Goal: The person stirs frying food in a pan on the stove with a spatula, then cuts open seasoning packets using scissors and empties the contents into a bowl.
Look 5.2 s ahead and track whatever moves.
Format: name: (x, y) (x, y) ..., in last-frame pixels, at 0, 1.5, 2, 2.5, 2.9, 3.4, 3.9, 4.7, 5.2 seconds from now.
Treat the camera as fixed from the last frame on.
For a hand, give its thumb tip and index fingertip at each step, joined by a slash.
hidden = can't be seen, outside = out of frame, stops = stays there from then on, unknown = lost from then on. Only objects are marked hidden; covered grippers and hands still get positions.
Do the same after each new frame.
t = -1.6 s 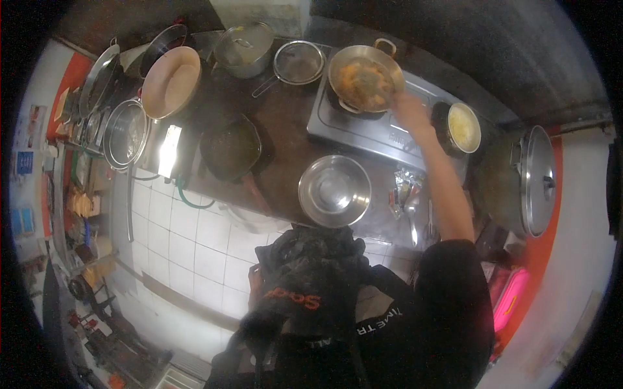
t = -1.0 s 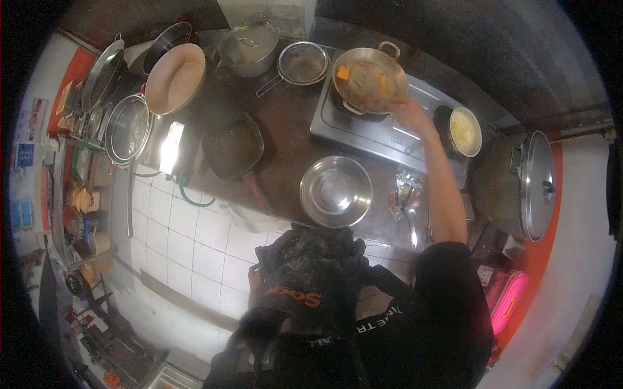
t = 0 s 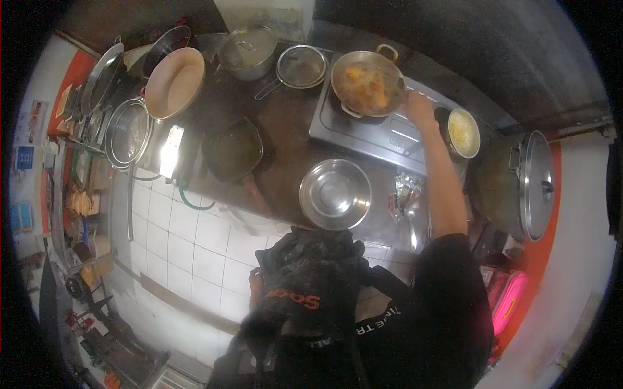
slotted spatula: hidden (382, 89) (382, 90) (383, 84) (386, 86) (384, 88) (393, 79) (401, 90) (276, 139)
right hand: (405, 99)/(406, 98) (390, 106)/(392, 104) (393, 106)/(392, 102) (392, 102)/(392, 98) (388, 99)/(390, 95) (389, 106)/(388, 98) (405, 96)/(404, 87) (409, 122)/(412, 107) (292, 167)/(290, 159)

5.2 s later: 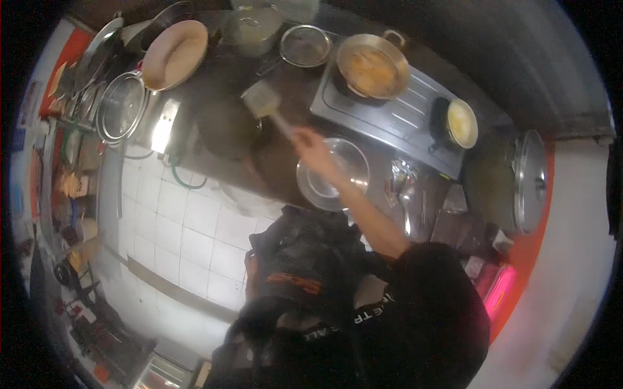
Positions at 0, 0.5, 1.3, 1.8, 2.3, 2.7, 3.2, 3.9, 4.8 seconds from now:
slotted spatula: (275, 116) (234, 135) (238, 145) (234, 149) stops
small knife: hidden hidden hidden (425, 206) (425, 206) (426, 206) (416, 242) hidden hidden
left hand: (257, 251)/(256, 248) (254, 272)/(253, 269) (250, 281)/(249, 278) (246, 254)/(244, 249) (292, 267)/(288, 262) (317, 279)/(314, 272) (320, 265)/(319, 260) (300, 257)/(297, 251) (304, 246)/(301, 241)
right hand: (296, 140)/(293, 132) (246, 164)/(239, 147) (265, 202)/(261, 178) (365, 214)/(372, 200) (420, 226)/(430, 220) (424, 225)/(430, 217) (406, 255)/(415, 250) (431, 260)/(444, 253) (429, 268)/(445, 265)

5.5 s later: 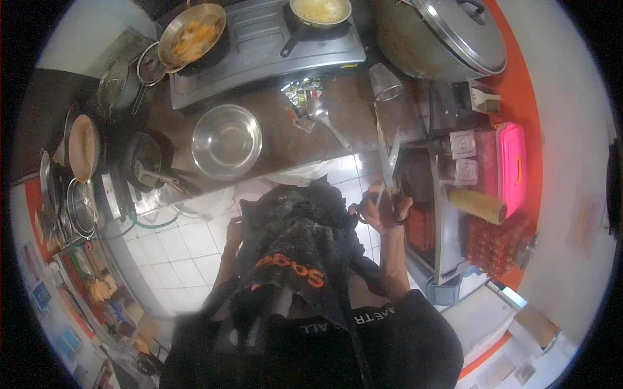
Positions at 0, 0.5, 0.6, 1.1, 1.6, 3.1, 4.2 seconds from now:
kitchen scissors: (388, 179) (366, 173) (370, 176) (393, 169) (381, 135) (270, 137) (276, 142)
clear seasoning sauce packet: (302, 121) (302, 121) (302, 121) (302, 121) (300, 127) (242, 119) (256, 132)
left hand: (246, 222)/(244, 219) (249, 182)/(248, 178) (260, 165)/(258, 162) (301, 114)/(287, 102) (290, 126)/(284, 120) (246, 121)/(241, 111) (242, 120)/(249, 120)
right hand: (411, 200)/(372, 187) (361, 185)/(355, 183) (365, 186)/(359, 185) (394, 176)/(380, 180) (383, 140)/(373, 146) (262, 151)/(273, 151) (264, 152)/(276, 155)

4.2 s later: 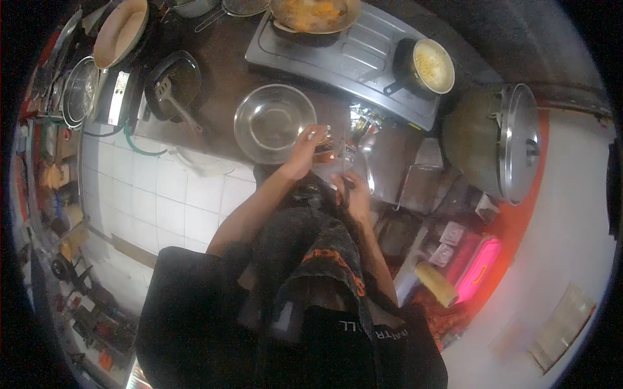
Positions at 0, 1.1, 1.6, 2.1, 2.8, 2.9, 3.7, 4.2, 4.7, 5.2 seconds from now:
kitchen scissors: (346, 173) (357, 182) (357, 184) (358, 184) (359, 186) (359, 186) (360, 188) (367, 193) (391, 220) (393, 221)
clear seasoning sauce packet: (327, 148) (271, 126) (271, 128) (273, 127) (275, 127) (274, 127) (272, 126) (280, 121) (352, 156) (345, 157)
left hand: (324, 130)/(326, 131) (272, 130)/(272, 127) (276, 131)/(272, 131) (277, 130)/(276, 133) (277, 128)/(280, 135) (277, 127)/(278, 133) (272, 125)/(269, 131) (286, 121)/(281, 130) (349, 154)/(346, 145) (354, 150)/(352, 144)
right hand: (332, 176)/(336, 183) (348, 185)/(348, 192) (348, 187)/(347, 193) (348, 187)/(348, 193) (351, 188)/(350, 193) (350, 187)/(350, 194) (351, 189)/(351, 195) (358, 196)/(357, 201) (382, 222)/(380, 227) (386, 226)/(382, 226)

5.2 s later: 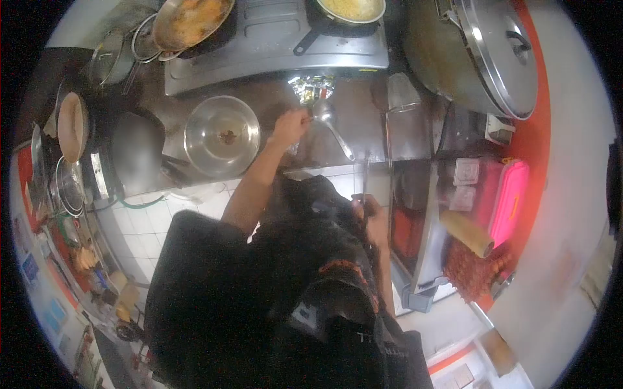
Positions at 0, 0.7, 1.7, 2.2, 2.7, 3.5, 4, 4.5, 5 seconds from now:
kitchen scissors: (364, 192) (319, 172) (310, 174) (306, 174) (301, 173) (303, 169) stops
clear seasoning sauce packet: (296, 137) (276, 146) stops
clear seasoning sauce packet: (305, 119) (282, 134) (290, 143) (220, 146) (217, 144) (221, 145) stops
left hand: (306, 126)/(302, 120) (291, 137)/(288, 124) (287, 135)/(295, 133) (231, 149)/(228, 143) (217, 145)/(218, 142) (220, 139)/(227, 142) (222, 144)/(226, 144) (221, 139)/(225, 142) (228, 141)/(233, 145)
right hand: (353, 202)/(355, 201) (308, 190)/(313, 183) (297, 183)/(308, 187) (296, 185)/(306, 186) (292, 181)/(300, 186) (293, 176)/(300, 180) stops

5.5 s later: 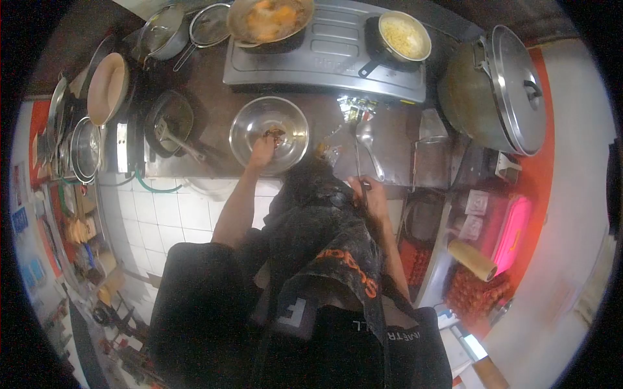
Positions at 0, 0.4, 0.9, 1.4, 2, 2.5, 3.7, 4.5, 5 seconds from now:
kitchen scissors: (359, 175) (363, 181) (358, 182) (389, 197) (384, 186) (372, 174) (364, 172) (363, 181) (365, 182)
clear seasoning sauce packet: (271, 139) (269, 139) (333, 152) stops
clear seasoning sauce packet: hidden hidden hidden (352, 113) (337, 121) (354, 138) (351, 147) (271, 140) (273, 141)
left hand: (269, 136)/(274, 144) (268, 133)/(268, 144) (333, 147)/(320, 144) (358, 119)/(347, 119) (337, 120)/(331, 117) (357, 135)/(351, 125) (344, 133)/(348, 137) (265, 138)/(264, 139) (262, 136)/(265, 137)
right hand: (350, 178)/(353, 185) (352, 181)/(355, 188) (348, 183)/(361, 189) (381, 200)/(381, 208) (376, 192)/(376, 194) (362, 181)/(363, 181) (354, 179)/(358, 183) (353, 184)/(356, 192) (355, 185)/(357, 191)

